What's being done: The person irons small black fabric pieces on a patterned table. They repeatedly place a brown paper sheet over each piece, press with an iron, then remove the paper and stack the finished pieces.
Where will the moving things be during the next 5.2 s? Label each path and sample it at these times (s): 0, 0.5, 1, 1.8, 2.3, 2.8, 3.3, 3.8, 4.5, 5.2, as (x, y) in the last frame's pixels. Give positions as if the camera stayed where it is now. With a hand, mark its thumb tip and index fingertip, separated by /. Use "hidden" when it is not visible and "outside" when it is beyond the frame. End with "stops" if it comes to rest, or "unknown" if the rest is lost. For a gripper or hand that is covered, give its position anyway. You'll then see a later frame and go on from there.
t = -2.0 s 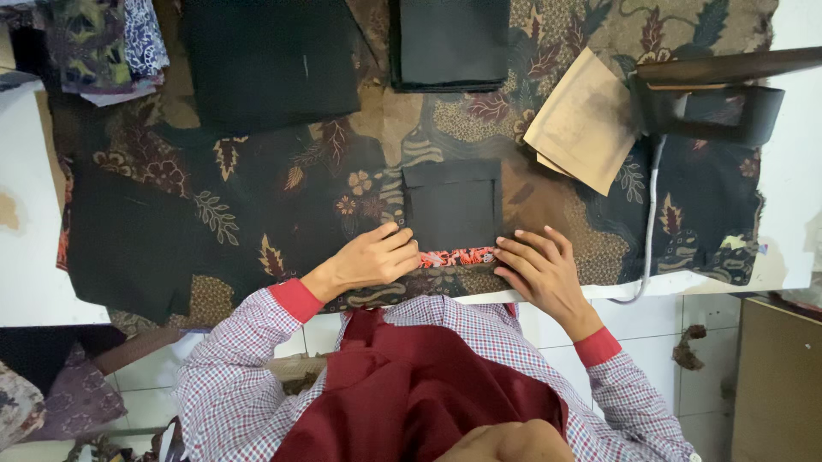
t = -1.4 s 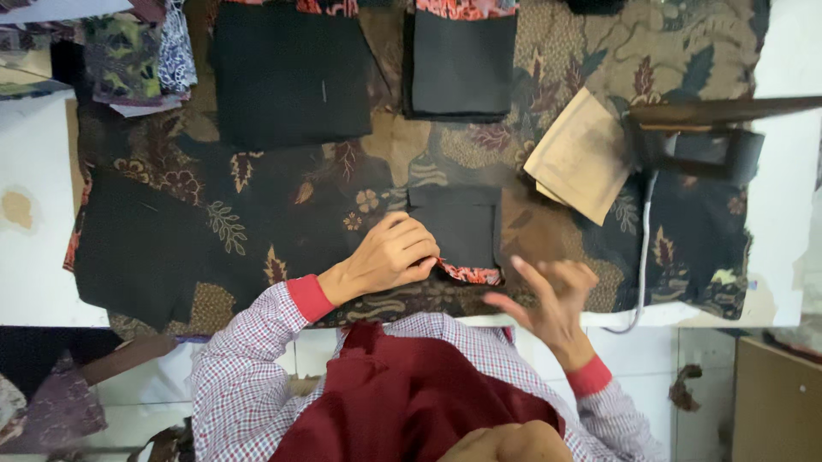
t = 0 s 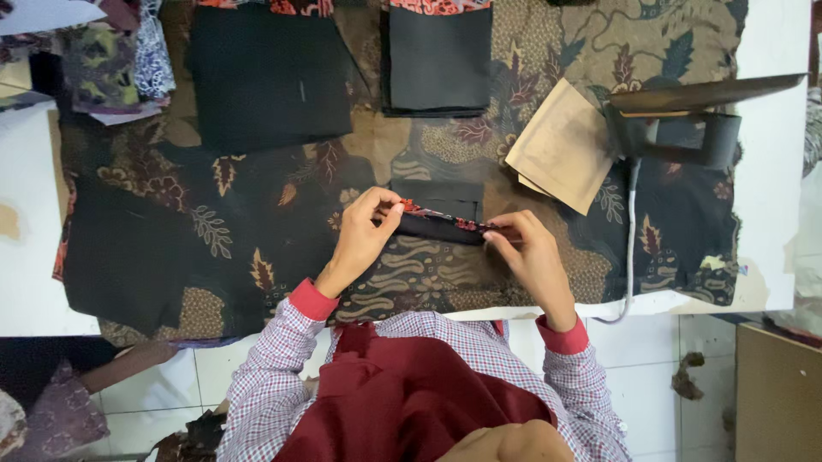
small black fabric pocket with red patterned trim: (439, 213) (460, 142) (449, 39) stops
larger black fabric piece with red patterned trim: (271, 74) (271, 74) (271, 74) (271, 74) (274, 60) (281, 60) (281, 110) (450, 219) (441, 208) (442, 205)
clothes iron: (681, 123) (681, 123) (681, 123) (681, 123) (681, 123) (681, 123) (709, 135) (606, 215) (533, 240) (725, 134)
left hand: (400, 206)/(397, 204) (399, 98)/(398, 96) outside outside outside (307, 6)/(301, 3) (329, 61)/(324, 56) (458, 163)/(453, 157) (444, 153)/(437, 150) (428, 165)/(436, 143)
right hand: (488, 236)/(496, 223) (526, 91)/(528, 85) outside (550, 156)/(555, 143) (678, 200)/(678, 211) (676, 165)/(730, 152) (722, 137)/(735, 133) (604, 210)/(640, 214) (513, 237)/(544, 232) (727, 154)/(762, 138)

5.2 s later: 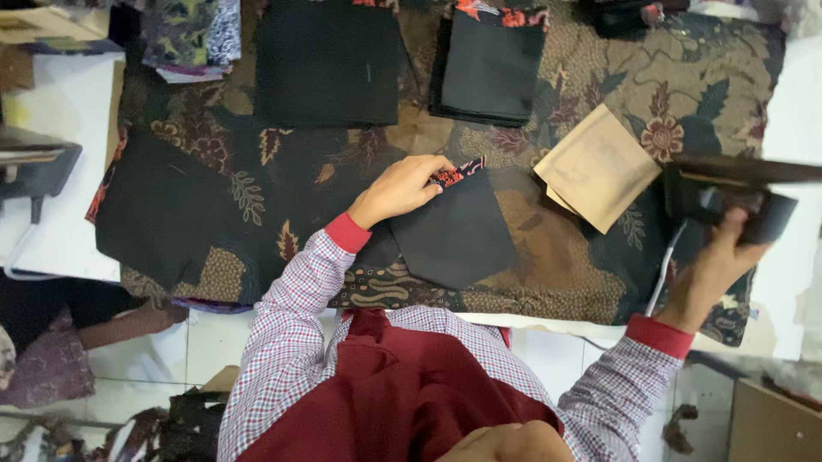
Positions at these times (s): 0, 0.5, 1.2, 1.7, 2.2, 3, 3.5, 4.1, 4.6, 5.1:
larger black fabric piece with red patterned trim: (452, 228) (502, 170) (456, 214) stops
clothes iron: (732, 196) (701, 184) stops
large brown paper sheet: (597, 168) (597, 168) (539, 170) (499, 196) (496, 197) (494, 197) (497, 198) (458, 213) (453, 216) (452, 218)
left hand: (442, 187)/(452, 167) (485, 204)/(504, 184) (448, 250)/(446, 240) (345, 64)/(320, 13) (326, 24)/(333, 2) (315, 39)/(332, 5) (318, 34)/(309, 19) (366, 93)/(374, 80) (432, 254)/(439, 194) (432, 258)/(439, 196)
right hand: (731, 215)/(765, 204) (581, 235)/(598, 204) (594, 237)/(585, 219) (555, 248)/(546, 233) (550, 247)/(542, 232) (550, 250)/(540, 233) (550, 250)/(542, 234) (504, 259)/(494, 242) (491, 270)/(478, 248) (482, 266)/(482, 242)

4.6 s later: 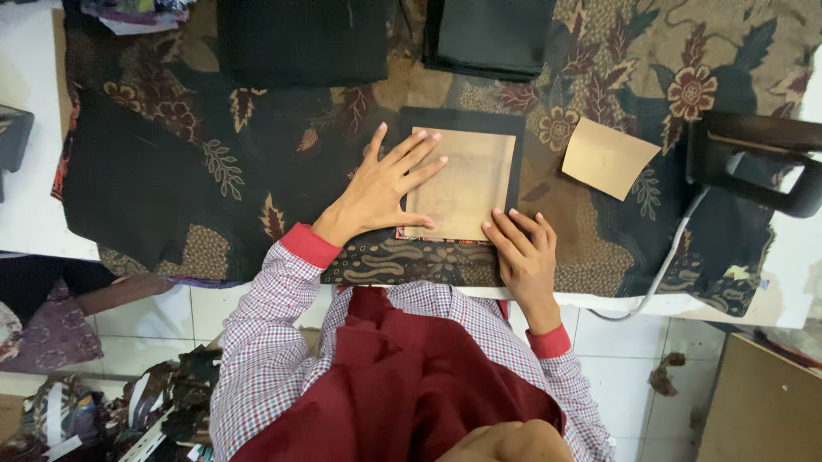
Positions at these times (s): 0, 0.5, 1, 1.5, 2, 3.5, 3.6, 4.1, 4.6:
left hand: (434, 226)/(444, 158) (434, 230)/(444, 160) (435, 229)/(445, 160) (436, 231)/(443, 155) (433, 234)/(441, 158) (464, 245)/(498, 201) (463, 245)/(497, 200) (465, 244)/(498, 199) (468, 235)/(499, 204)
right hand: (499, 242)/(486, 220) (489, 238)/(490, 213) (487, 237)/(489, 212) (489, 239)/(493, 215) (497, 237)/(497, 214) (502, 245)/(521, 234) stops

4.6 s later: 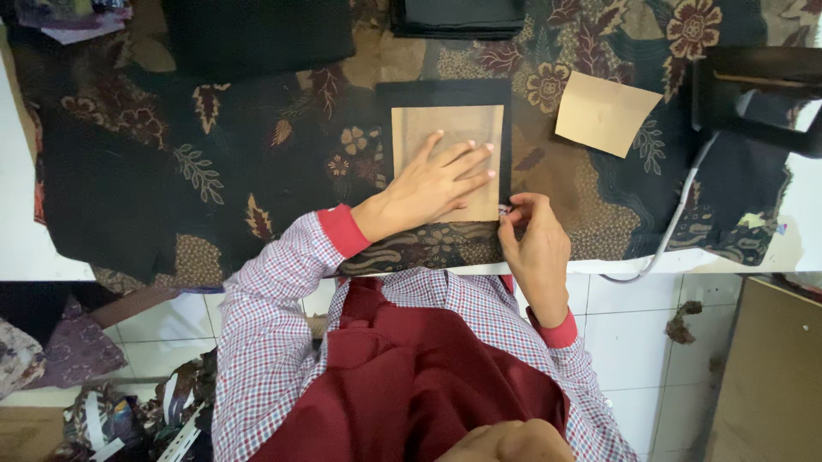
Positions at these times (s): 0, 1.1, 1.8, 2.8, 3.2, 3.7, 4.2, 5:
clothes iron: (763, 94) (763, 94) (538, 234) (499, 172) (507, 241) (795, 104) (767, 115) (767, 115)
small brown paper sheet: (606, 114) (606, 114) (606, 114) (606, 114) (606, 114) (606, 114) (611, 114) (491, 117)
left hand: (462, 209)/(491, 173) (470, 196)/(499, 183) (464, 208)/(494, 187) (449, 206)/(477, 140) (446, 205)/(486, 144) (446, 206)/(483, 149) (449, 207)/(487, 150) (450, 212)/(479, 126)
right hand: (506, 218)/(519, 200) (707, 160)/(802, 152) (558, 227)/(581, 234) (514, 157)/(549, 161) (527, 232)/(561, 229) (772, 136)/outside (587, 154)/(588, 110) (498, 147)/(465, 120)

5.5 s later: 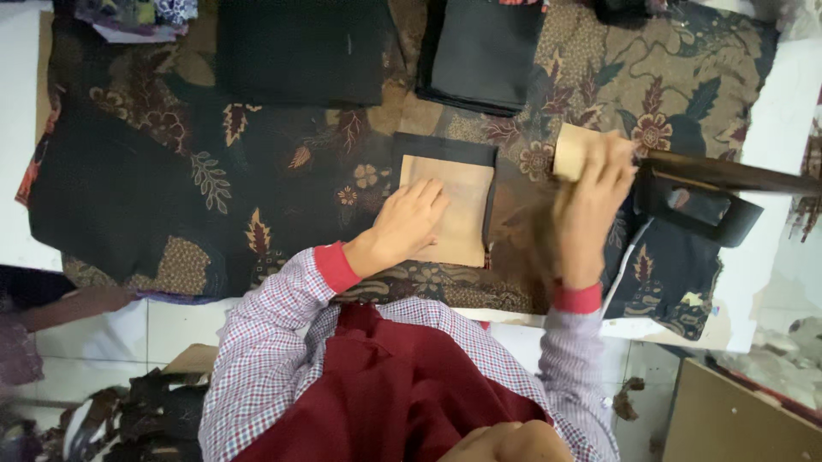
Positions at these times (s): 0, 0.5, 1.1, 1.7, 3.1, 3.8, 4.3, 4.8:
clothes iron: (706, 195) (706, 195) (706, 195) (706, 195) (421, 267) (418, 244) (416, 237) (415, 225)
left hand: (434, 242)/(447, 197) (369, 227)/(373, 203) (386, 245)/(389, 218) (392, 240)/(406, 204) (398, 210)/(412, 200) (420, 158)/(417, 157) (420, 152)/(420, 148) (433, 145)/(435, 139)
right hand: (567, 182)/(587, 143) (420, 245)/(421, 197) (420, 245)/(422, 197) (436, 239)/(439, 200) (425, 285)/(454, 276) (422, 256)/(449, 250) (417, 243)/(445, 238) (416, 229)/(443, 227)

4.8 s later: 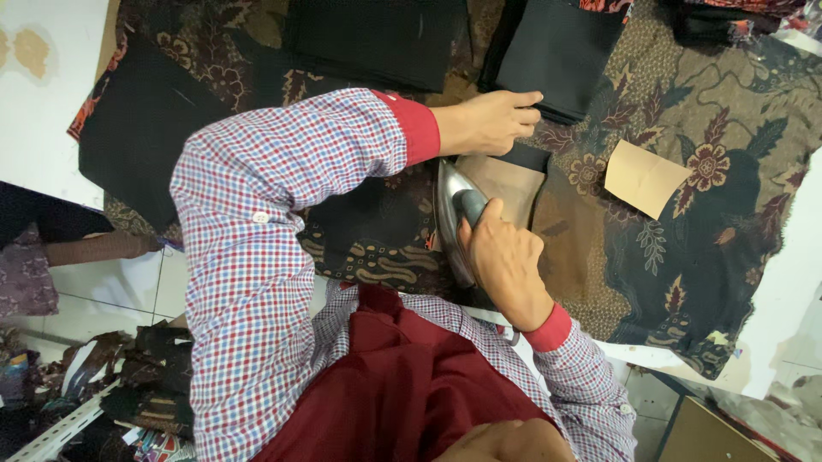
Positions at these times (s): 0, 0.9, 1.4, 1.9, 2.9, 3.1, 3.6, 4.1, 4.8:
clothes iron: (465, 216) (477, 186) (738, 234) (775, 235) stops
small brown paper sheet: (643, 178) (643, 178) (643, 178) (643, 178) (455, 184) (461, 185) (509, 177) (642, 187) (642, 195)
left hand: (489, 139)/(491, 133) (432, 236)/(441, 220) (453, 239)/(455, 228) (473, 233)/(473, 218) (498, 250)/(499, 238) (500, 249)/(501, 239) (504, 247)/(504, 237) (515, 221)/(524, 210) (506, 229)/(530, 215)
right hand: (464, 220)/(491, 223) (483, 182)/(511, 184) (740, 263)/(773, 252) (639, 253)/(662, 231) (468, 203)/(432, 193) (480, 208)/(445, 194) (517, 199)/(491, 184) (593, 208)/(602, 194) (549, 171)/(560, 159)

